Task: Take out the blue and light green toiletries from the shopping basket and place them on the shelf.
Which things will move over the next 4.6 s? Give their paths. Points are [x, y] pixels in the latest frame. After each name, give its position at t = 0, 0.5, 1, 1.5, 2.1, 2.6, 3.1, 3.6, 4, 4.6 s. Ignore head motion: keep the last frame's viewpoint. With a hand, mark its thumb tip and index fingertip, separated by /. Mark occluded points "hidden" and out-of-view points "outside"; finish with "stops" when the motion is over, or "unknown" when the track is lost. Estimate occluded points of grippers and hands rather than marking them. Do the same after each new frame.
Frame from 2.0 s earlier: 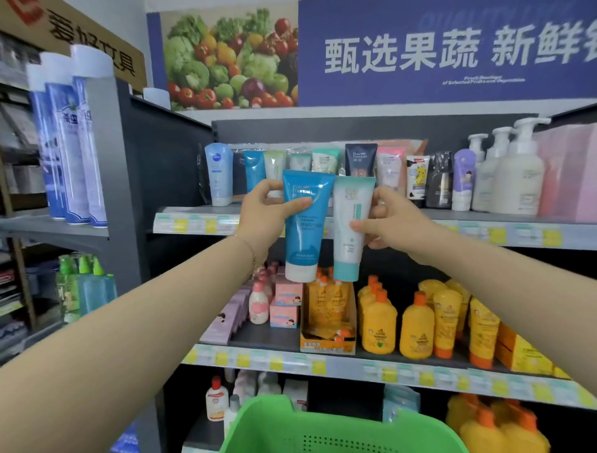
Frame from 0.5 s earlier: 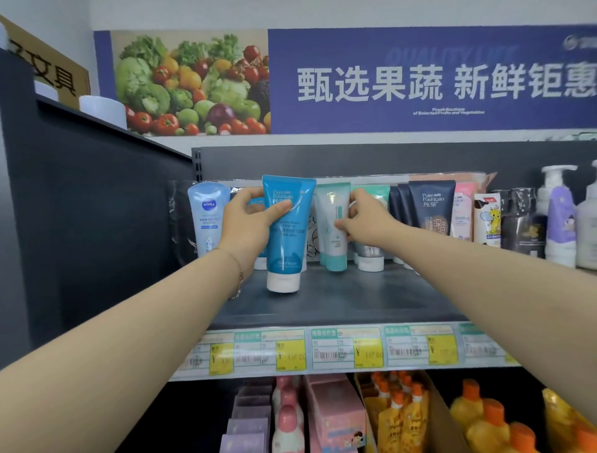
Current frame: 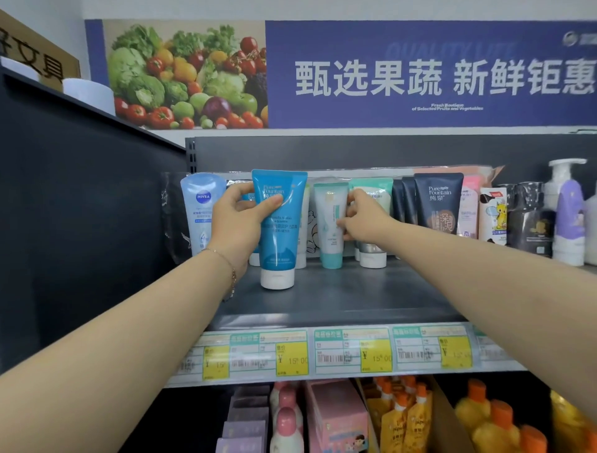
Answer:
blue tube with white cap: [279, 227] [279, 228] [279, 229] [277, 227] [263, 213] [262, 223] [255, 220] stops
pale mint tube with teal cap: [330, 224] [330, 225] [330, 210] stops
left hand: [279, 190]/[264, 182] [278, 189]/[264, 181] [281, 195]/[265, 188] [269, 245]/[255, 224] [258, 231]/[261, 218] [266, 243]/[263, 234] [265, 248]/[263, 239] [368, 271]/[358, 263] [488, 385]/[466, 366] outside
right hand: [339, 220]/[341, 204] [337, 232]/[343, 231] [285, 237]/[298, 218] [275, 235]/[292, 215] [272, 217]/[273, 200] [269, 238]/[268, 220] [292, 238]/[287, 228] [386, 250]/[393, 249] [525, 383]/[518, 365] outside

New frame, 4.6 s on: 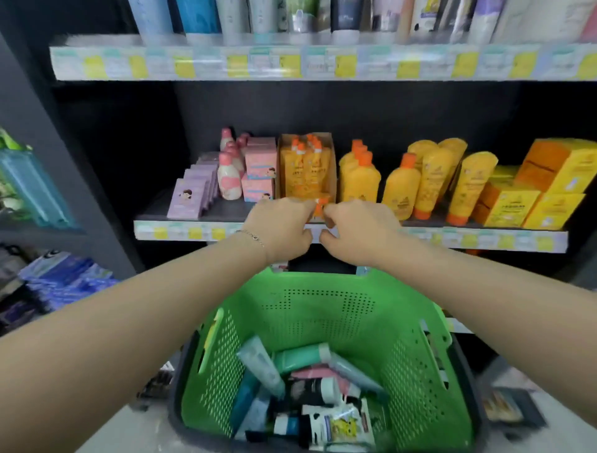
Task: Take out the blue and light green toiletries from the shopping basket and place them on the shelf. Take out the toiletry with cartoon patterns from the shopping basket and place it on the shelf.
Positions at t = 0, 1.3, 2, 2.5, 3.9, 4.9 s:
white cartoon tube with black cap: [338, 426] [338, 426] [307, 379] [309, 376] [308, 319] [307, 203]
light green tube with white cap: hidden hidden [333, 412] [330, 417] [352, 333] [351, 203]
left hand: [310, 224]/[310, 213] [319, 405]/[313, 395] [313, 388]/[307, 365] [316, 382]/[307, 363] [312, 319]/[308, 306] [309, 200]/[305, 189]
right hand: [320, 224]/[330, 221] [366, 429]/[364, 414] [321, 374]/[332, 365] [371, 429]/[368, 434] [355, 316]/[357, 300] [354, 200]/[352, 186]

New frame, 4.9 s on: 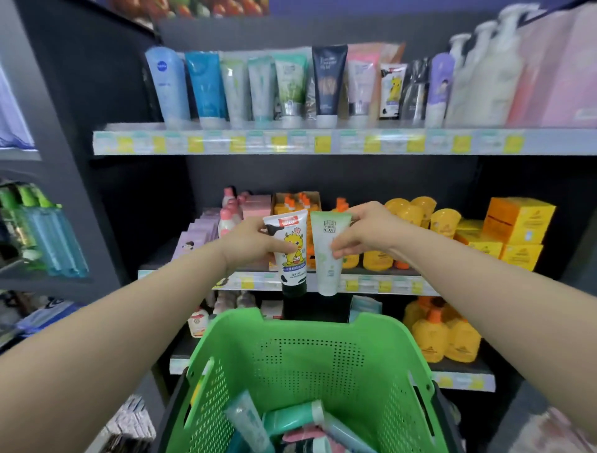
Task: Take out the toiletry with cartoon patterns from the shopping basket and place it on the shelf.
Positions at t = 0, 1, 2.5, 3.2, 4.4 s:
white cartoon tube with black cap: [290, 252] [256, 145] [178, 74] [178, 84] [237, 76]
light green tube with white cap: [328, 252] [296, 137] [234, 73] [236, 93] [234, 95]
left hand: [294, 250]/[291, 240] [260, 129]/[248, 124] [181, 58]/[177, 55] [181, 66]/[178, 64] [243, 58]/[238, 52]
right hand: [332, 249]/[332, 238] [296, 113]/[299, 104] [231, 53]/[235, 55] [235, 74]/[243, 77] [242, 83]/[253, 71]

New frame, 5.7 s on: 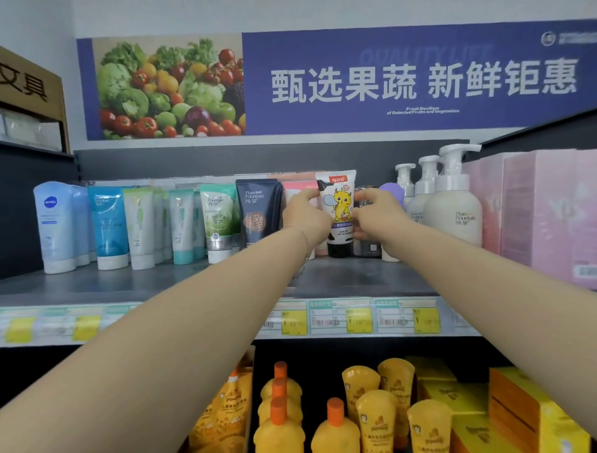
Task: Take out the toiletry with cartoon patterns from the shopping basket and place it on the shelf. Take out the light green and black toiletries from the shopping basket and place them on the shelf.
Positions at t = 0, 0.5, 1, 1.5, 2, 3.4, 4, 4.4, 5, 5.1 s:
white cartoon tube with black cap: [338, 213] [346, 224] [343, 224] [344, 225] [331, 204] hidden hidden hidden hidden hidden
left hand: [331, 218]/[326, 189] [335, 228]/[333, 206] [339, 237]/[342, 213] [331, 229]/[334, 209] [283, 236]/[283, 230] outside outside outside outside outside
right hand: [354, 211]/[346, 197] [358, 225]/[346, 220] [355, 232]/[349, 229] [350, 227]/[349, 222] [289, 235]/[300, 238] outside outside outside outside outside

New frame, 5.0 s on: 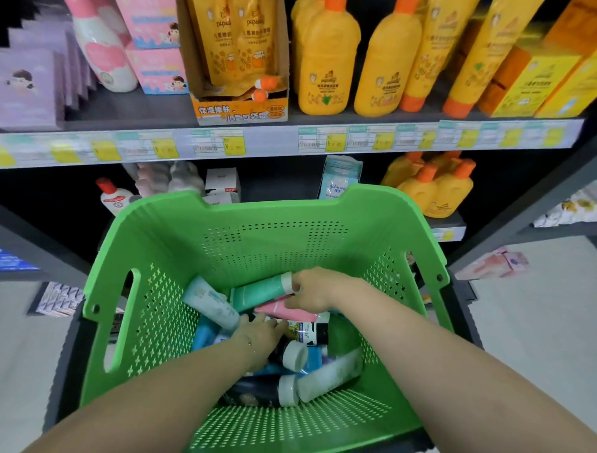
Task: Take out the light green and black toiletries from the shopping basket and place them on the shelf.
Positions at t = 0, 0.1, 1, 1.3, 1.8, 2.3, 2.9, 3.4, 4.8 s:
dark navy tube with white cap: [282, 349] [283, 348] [301, 292] [309, 298] [307, 292] [289, 277] [295, 275] [295, 268] [274, 23]
pale mint tube with teal cap: [213, 305] [213, 305] [213, 305] [213, 305] [228, 317] [233, 310] [259, 305] [261, 297] [151, 26]
left hand: [278, 350]/[287, 313] [275, 349]/[284, 317] [286, 307]/[295, 269] [268, 281]/[259, 262] [208, 317]/[218, 290] [213, 313]/[223, 291] [258, 309]/[258, 276] [265, 294]/[263, 281] outside
right hand: [285, 300]/[294, 291] [286, 299]/[294, 289] [282, 239]/[285, 286] [291, 300]/[305, 293] [305, 306]/[305, 287] [290, 291]/[297, 268] [297, 286]/[302, 264] [291, 280]/[293, 256] [267, 46]/outside

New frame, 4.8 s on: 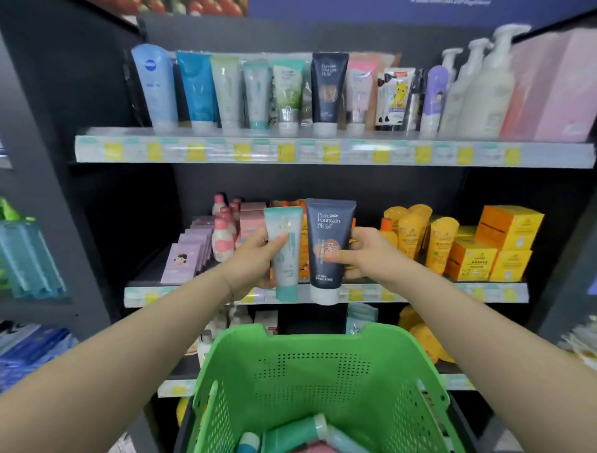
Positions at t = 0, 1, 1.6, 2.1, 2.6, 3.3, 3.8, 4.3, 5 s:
dark navy tube with white cap: [328, 249] [346, 129] [367, 79] [357, 70] [339, 84] [338, 93] [339, 85] stops
pale mint tube with teal cap: [285, 253] [310, 114] [310, 63] [305, 57] [311, 80] [305, 81] [323, 76] [308, 78] [252, 78]
left hand: [286, 232]/[292, 228] [313, 124]/[315, 99] [306, 67]/[301, 57] [302, 62]/[297, 51] [308, 83]/[302, 75] [301, 82]/[296, 73] [315, 82]/[311, 70] [301, 85]/[287, 78] [245, 93]/[246, 76]
right hand: [324, 255]/[325, 239] [342, 134]/[345, 113] [367, 82]/[370, 63] [352, 70]/[362, 52] [335, 86]/[343, 73] [340, 101]/[353, 100] [333, 93]/[339, 97] [308, 94]/[316, 88] [271, 90]/[268, 88]

